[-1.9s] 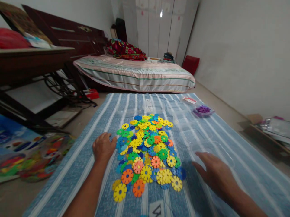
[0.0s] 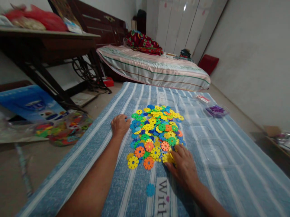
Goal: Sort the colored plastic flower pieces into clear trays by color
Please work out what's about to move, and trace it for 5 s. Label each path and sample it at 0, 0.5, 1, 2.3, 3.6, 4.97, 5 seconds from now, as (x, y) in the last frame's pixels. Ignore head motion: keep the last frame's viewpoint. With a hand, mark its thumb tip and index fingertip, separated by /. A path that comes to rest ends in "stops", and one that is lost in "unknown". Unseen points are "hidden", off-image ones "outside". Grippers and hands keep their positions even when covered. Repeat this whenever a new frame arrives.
yellow plastic flower piece: (166, 159) (167, 159) (166, 159) (206, 154) stops
yellow plastic flower piece: (171, 157) (171, 158) (169, 158) (222, 154) stops
yellow plastic flower piece: (178, 147) (178, 147) (178, 147) (178, 147) (213, 149) hidden hidden
green plastic flower piece: (184, 150) (184, 150) (184, 150) (184, 150) (184, 150) (190, 140) (193, 136)
right hand: (168, 160)/(170, 153) (168, 162)/(169, 155) (172, 159)/(169, 159) (176, 156)/(176, 161) (208, 149)/(210, 149) (195, 138)/(191, 138) (197, 135)/(194, 135)

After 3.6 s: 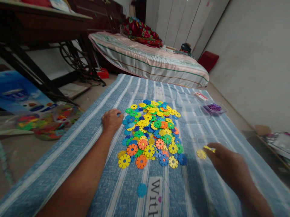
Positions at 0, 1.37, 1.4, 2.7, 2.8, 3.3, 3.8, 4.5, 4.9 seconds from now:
green plastic flower piece: (179, 149) (186, 139) (189, 135) (201, 125) stops
blue plastic flower piece: (183, 159) (183, 159) (183, 159) (180, 158) (179, 159) (194, 109) (188, 114) stops
right hand: (204, 149)/(205, 148) (191, 137)/(187, 137) (194, 134)/(191, 134) (182, 162)/(179, 162) (182, 162)/(180, 165) (197, 113)/(195, 113) (177, 141)/(176, 144) (179, 157)/(178, 154) (182, 157)/(182, 158)

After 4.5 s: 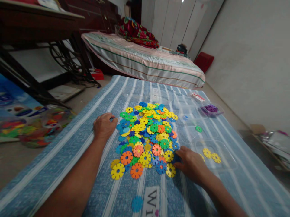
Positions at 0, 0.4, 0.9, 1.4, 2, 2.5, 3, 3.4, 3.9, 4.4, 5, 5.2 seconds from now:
blue plastic flower piece: (176, 158) (176, 158) (193, 117) stops
green plastic flower piece: (164, 144) (164, 144) (164, 144) (165, 144) (169, 144) (194, 131) stops
blue plastic flower piece: (175, 146) (175, 146) (175, 146) (175, 146) (175, 146) (175, 146) (175, 147) (176, 147) (193, 116) (191, 116) stops
blue plastic flower piece: (161, 167) (161, 167) (161, 167) (161, 167) (161, 167) (161, 167) (161, 167) (161, 167) (161, 167) (161, 167) (159, 171) (165, 160)
right hand: (178, 164)/(176, 160) (181, 164)/(180, 165) (189, 126)/(189, 126) (166, 146)/(169, 144) (172, 142)/(173, 146) (181, 146)/(180, 145) (178, 151)/(178, 150) (179, 151)/(179, 152) (194, 120)/(195, 119) (167, 163)/(168, 162) (165, 171)/(163, 169) (170, 158)/(170, 160)

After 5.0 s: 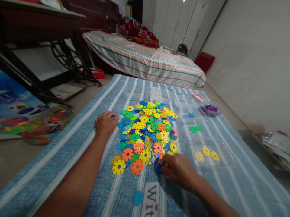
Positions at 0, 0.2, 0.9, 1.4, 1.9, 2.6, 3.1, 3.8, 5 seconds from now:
blue plastic flower piece: (159, 168) (165, 157) (192, 115) stops
yellow plastic flower piece: (174, 148) (174, 147) (175, 146) (175, 143) (206, 151) (207, 154) stops
yellow plastic flower piece: (169, 157) (169, 157) (169, 157) (169, 157) (169, 157) (170, 158) (189, 150) (202, 156) (202, 156)
right hand: (164, 168)/(163, 166) (170, 155)/(169, 158) (174, 150)/(174, 146) (175, 147)/(177, 150) (207, 148)/(208, 148) (169, 158)/(175, 159) (189, 150)/(193, 158) (172, 158)/(174, 150) (171, 152)/(174, 155)

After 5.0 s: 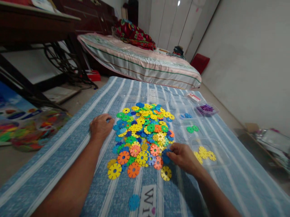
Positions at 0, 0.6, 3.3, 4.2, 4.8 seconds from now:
blue plastic flower piece: (166, 154) (188, 113) stops
right hand: (168, 153)/(172, 157) (188, 116)/(189, 119) (161, 165)/(154, 178) (153, 157)/(152, 151) (155, 153)/(156, 153)

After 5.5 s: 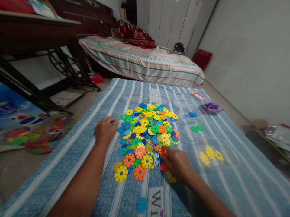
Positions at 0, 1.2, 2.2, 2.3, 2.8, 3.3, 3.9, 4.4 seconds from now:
orange plastic flower piece: (160, 149) (182, 101) stops
orange plastic flower piece: (163, 167) (163, 167) (171, 142) (172, 134) (184, 102) stops
green plastic flower piece: hidden hidden hidden hidden (160, 148) (160, 149) (164, 148) (197, 129)
right hand: (164, 156)/(163, 152) (171, 138)/(171, 142) (172, 146)/(172, 148) (174, 132)/(175, 135) (173, 125)/(172, 127) (160, 153)/(162, 149) (168, 150)/(171, 156) (178, 140)/(178, 142)

